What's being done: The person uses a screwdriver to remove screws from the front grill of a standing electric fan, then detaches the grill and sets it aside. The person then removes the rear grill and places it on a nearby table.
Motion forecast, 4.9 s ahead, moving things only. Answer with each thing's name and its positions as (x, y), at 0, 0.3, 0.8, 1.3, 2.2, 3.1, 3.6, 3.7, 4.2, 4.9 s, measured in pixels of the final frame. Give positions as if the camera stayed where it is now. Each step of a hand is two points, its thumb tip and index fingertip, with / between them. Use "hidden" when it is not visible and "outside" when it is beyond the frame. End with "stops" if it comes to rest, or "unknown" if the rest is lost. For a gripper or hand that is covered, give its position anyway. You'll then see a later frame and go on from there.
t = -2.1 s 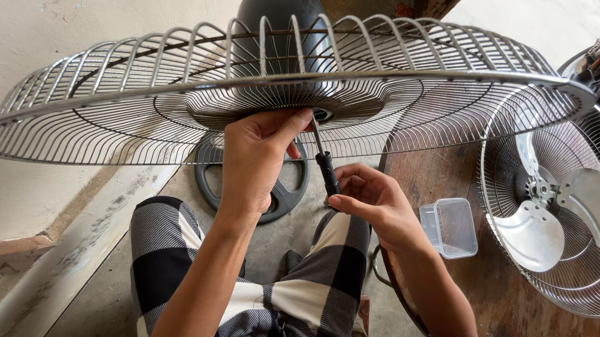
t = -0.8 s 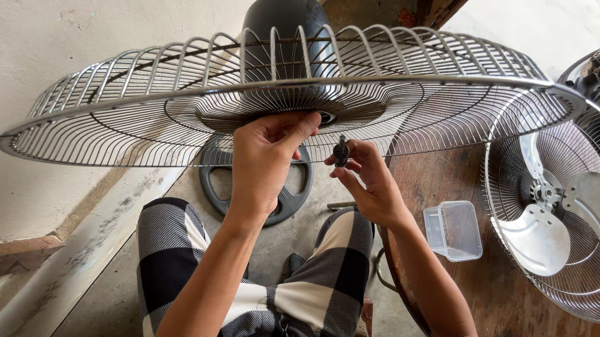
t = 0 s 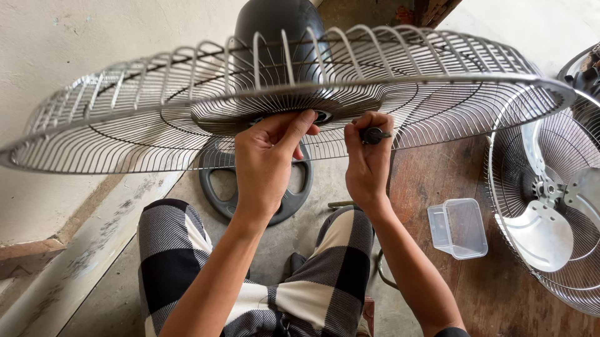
black-handled screwdriver: (373, 136) (358, 158) (363, 159) (372, 197) (433, 257) (462, 300) (490, 324) (491, 328) (505, 336) (489, 305)
rear wire fan grill: (289, 103) (292, 111) (292, 116) (287, 118) stops
small metal screw: hidden hidden hidden (323, 153) (385, 225) (419, 262) (441, 264) (448, 267) (477, 274) (474, 256)
left hand: (310, 118)/(316, 121) (311, 127)/(318, 124) (307, 136)/(315, 135) (317, 154)/(324, 154) (379, 233)/(378, 222) (412, 263)/(425, 257) (440, 268)/(442, 260) (451, 271)/(450, 264) (474, 273)/(475, 267) (463, 258)/(465, 252)
right hand: (351, 127)/(360, 127) (342, 125)/(358, 129) (347, 127)/(357, 130) (343, 159)/(339, 149) (389, 220)/(384, 217) (417, 259)/(408, 251) (436, 272)/(445, 259) (439, 276)/(449, 263) (468, 279)/(484, 272) (471, 265)/(487, 255)

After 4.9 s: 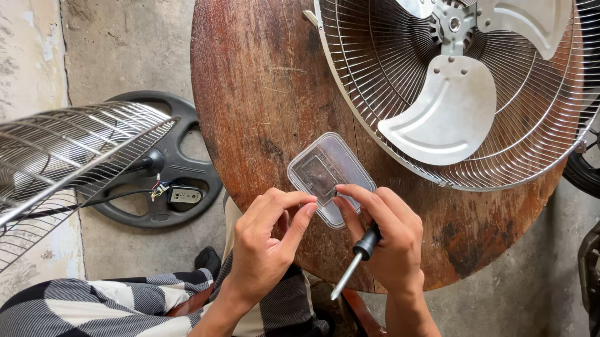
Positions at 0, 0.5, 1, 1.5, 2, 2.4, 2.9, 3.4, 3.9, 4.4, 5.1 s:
black-handled screwdriver: (363, 249) (363, 245) (334, 249) (227, 295) (128, 309) (90, 292) (39, 250) (34, 243) (33, 245) (10, 258) (17, 258)
rear wire fan grill: (47, 173) (47, 173) (47, 173) (47, 173) (47, 173) (47, 173) (60, 80) (67, 90) (42, 101) (20, 110) outside
left hand: (312, 210)/(311, 201) (306, 212)/(304, 205) (287, 272)/(277, 240) (176, 301)/(172, 288) outside/(7, 332) outside outside outside outside outside outside
right hand: (338, 203)/(343, 184) (342, 199)/(348, 182) (320, 230)/(331, 207) (232, 298)/(224, 274) (126, 328)/(130, 300) (88, 314)/(97, 285) (39, 269)/(44, 250) (34, 261)/(39, 243) (35, 262)/(39, 246) (16, 271)/(15, 265) (17, 277)/(17, 257)

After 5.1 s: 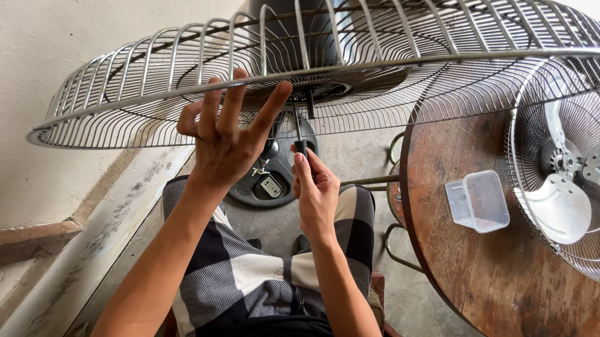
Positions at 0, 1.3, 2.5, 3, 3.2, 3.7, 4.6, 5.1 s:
left hand: (249, 105)/(281, 98) (304, 138)/(301, 140) (304, 144)/(305, 139) (289, 123)/(281, 124) (291, 118)/(299, 97) (286, 59)/(335, 64) (262, 58)/(322, 58) (281, 67)/(339, 62)
right hand: (299, 157)/(292, 147) (307, 162)/(296, 148) (311, 165)/(294, 156) (309, 167)/(296, 156) (312, 166)/(299, 154) (309, 165)/(299, 155) (310, 163)/(298, 153) (302, 164)/(295, 154)

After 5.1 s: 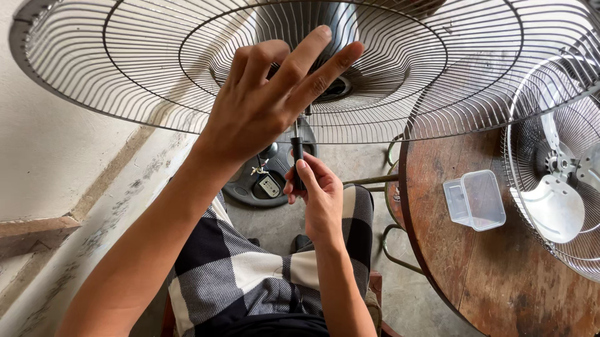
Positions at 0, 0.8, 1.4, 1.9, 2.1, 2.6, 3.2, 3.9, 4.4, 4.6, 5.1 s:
left hand: (285, 64)/(346, 60) (272, 111)/(271, 106) (286, 105)/(291, 109) (291, 110)/(294, 108) (292, 109)/(294, 109) (292, 108)/(296, 106) (293, 108)/(296, 106) (293, 107)/(297, 107) (294, 109)/(298, 108) (295, 113)/(299, 112) (303, 127)/(305, 122)
right hand: (302, 163)/(294, 153) (302, 166)/(293, 155) (299, 165)/(295, 151) (295, 168)/(299, 151) (307, 168)/(292, 158) (307, 171)/(294, 161) (303, 172)/(298, 163) (310, 171)/(293, 163) (309, 175)/(297, 164) stops

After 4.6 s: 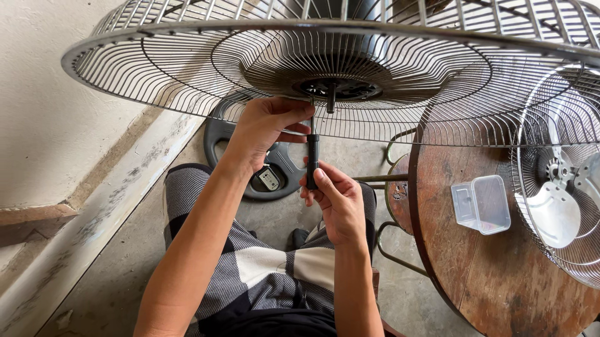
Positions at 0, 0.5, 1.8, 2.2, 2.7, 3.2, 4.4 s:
left hand: (309, 110)/(312, 109) (316, 124)/(317, 120) (299, 97)/(308, 101) (299, 97)/(309, 103) (300, 96)/(310, 102) (312, 113)/(315, 107) (306, 102)/(311, 105)
right hand: (320, 172)/(308, 161) (316, 172)/(310, 161) (321, 170)/(310, 161) (316, 172)/(310, 163) (312, 172)/(314, 164) (304, 174)/(317, 163) (311, 176)/(307, 162)

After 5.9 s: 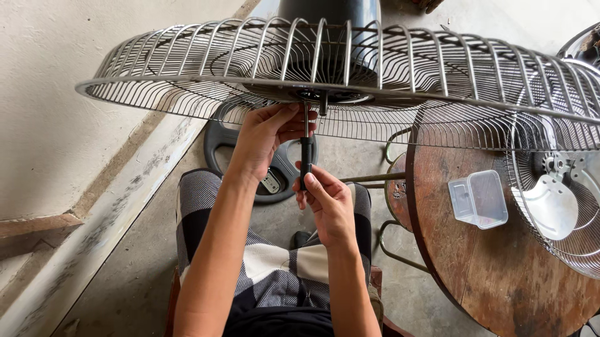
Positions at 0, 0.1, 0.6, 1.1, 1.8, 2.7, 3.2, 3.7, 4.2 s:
right hand: (308, 177)/(298, 165) (308, 178)/(300, 165) (306, 179)/(304, 168) (313, 177)/(302, 166) (317, 181)/(309, 170) (309, 183)/(307, 170) (317, 177)/(297, 173) (320, 173)/(304, 165) (312, 174)/(301, 164)

